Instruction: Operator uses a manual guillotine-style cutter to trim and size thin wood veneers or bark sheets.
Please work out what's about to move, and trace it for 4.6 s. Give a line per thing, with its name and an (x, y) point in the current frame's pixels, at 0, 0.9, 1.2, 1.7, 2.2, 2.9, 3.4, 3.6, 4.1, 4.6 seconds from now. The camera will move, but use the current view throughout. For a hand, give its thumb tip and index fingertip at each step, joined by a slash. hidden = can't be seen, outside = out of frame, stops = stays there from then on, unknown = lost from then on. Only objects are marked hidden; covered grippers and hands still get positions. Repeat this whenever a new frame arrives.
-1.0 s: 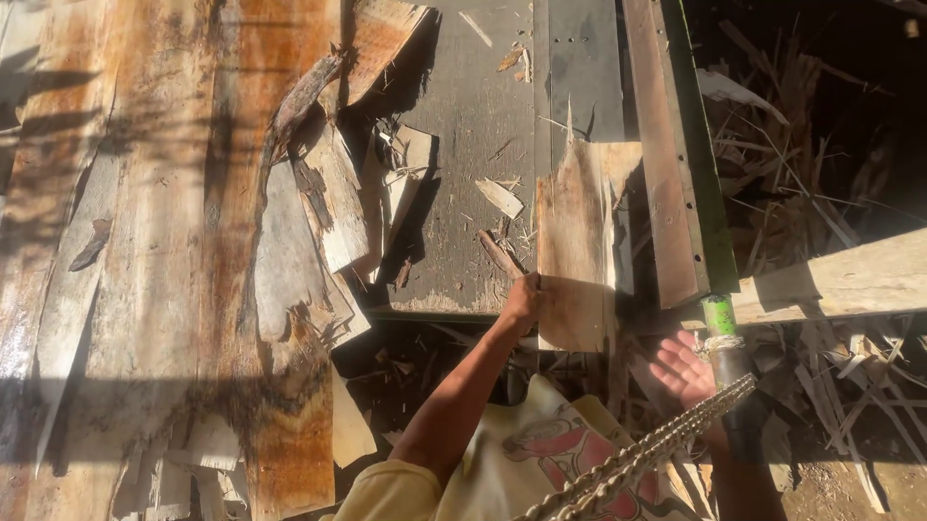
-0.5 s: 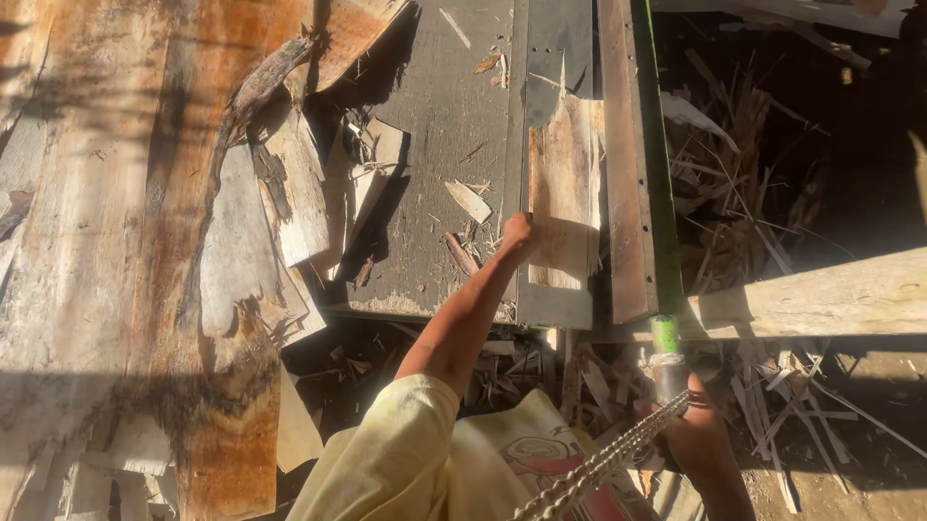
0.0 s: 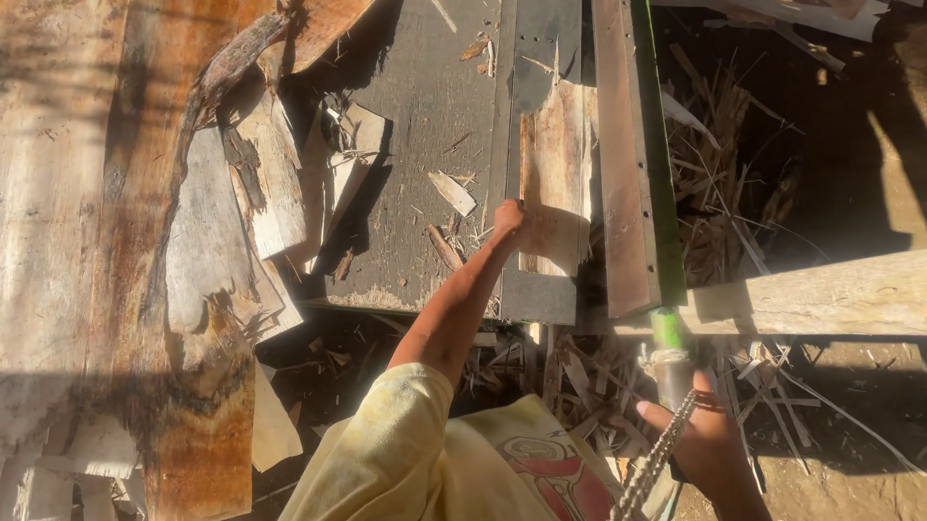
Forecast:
small wood veneer piece: (555, 179) (536, 183) (531, 199) (445, 319) (344, 391) (476, 289) (502, 253) (433, 206) (510, 233) (559, 202)
green guillotine blade lever: (642, 200) (589, 192) (596, 195) (598, 211) (595, 208) (647, 196) (624, 195) (618, 194) (626, 191) (625, 204)
left hand: (533, 217)/(523, 214) (526, 221)/(517, 217) (522, 246)/(509, 243) (417, 362)/(418, 355) (344, 395)/(336, 392) (436, 325)/(427, 332) (487, 291)/(475, 296) (440, 265)/(436, 270) (496, 265)/(487, 270) (542, 239)/(534, 234)
right hand: (643, 407)/(663, 393) (582, 382)/(601, 367) (585, 392)/(616, 378) (589, 409)/(604, 408) (597, 396)/(608, 398) (655, 369)/(635, 337) (712, 382)/(665, 362) (645, 404)/(644, 402) (651, 400)/(648, 382) (622, 397)/(647, 379)

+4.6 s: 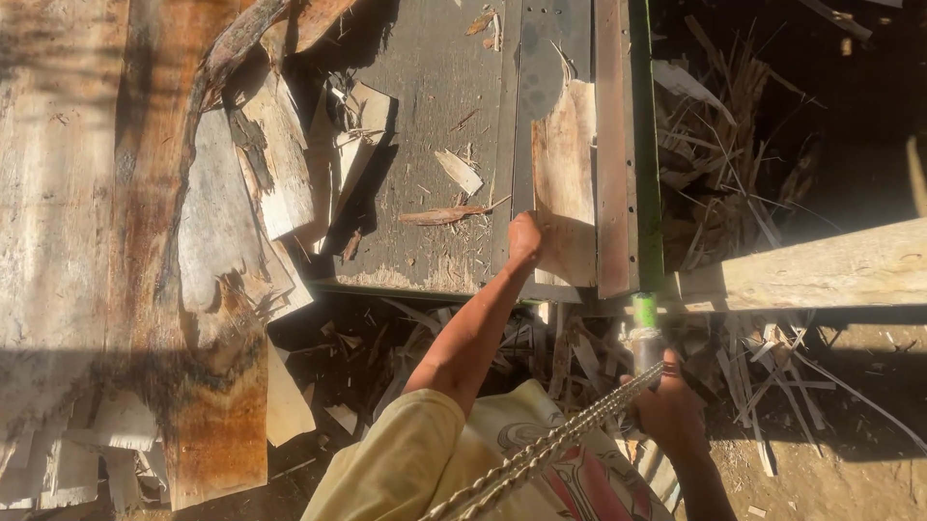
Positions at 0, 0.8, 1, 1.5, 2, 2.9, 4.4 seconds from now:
small wood veneer piece: (565, 188) (556, 182) (549, 190) (439, 178) (517, 246) (513, 200) (561, 172)
green guillotine blade lever: (630, 185) (600, 189) (608, 196) (607, 192) (647, 191) (608, 194) (618, 188)
left hand: (548, 225)/(540, 220) (547, 227)/(537, 217) (540, 237)/(532, 228) (446, 221)/(439, 231) (469, 244)/(475, 229) (473, 201)/(471, 190) (548, 214)/(545, 213)
right hand: (628, 377)/(653, 360) (591, 388)/(599, 392) (603, 382)/(618, 371) (606, 380)/(634, 372) (646, 391)/(679, 364) (611, 379)/(622, 360) (613, 390)/(616, 393)

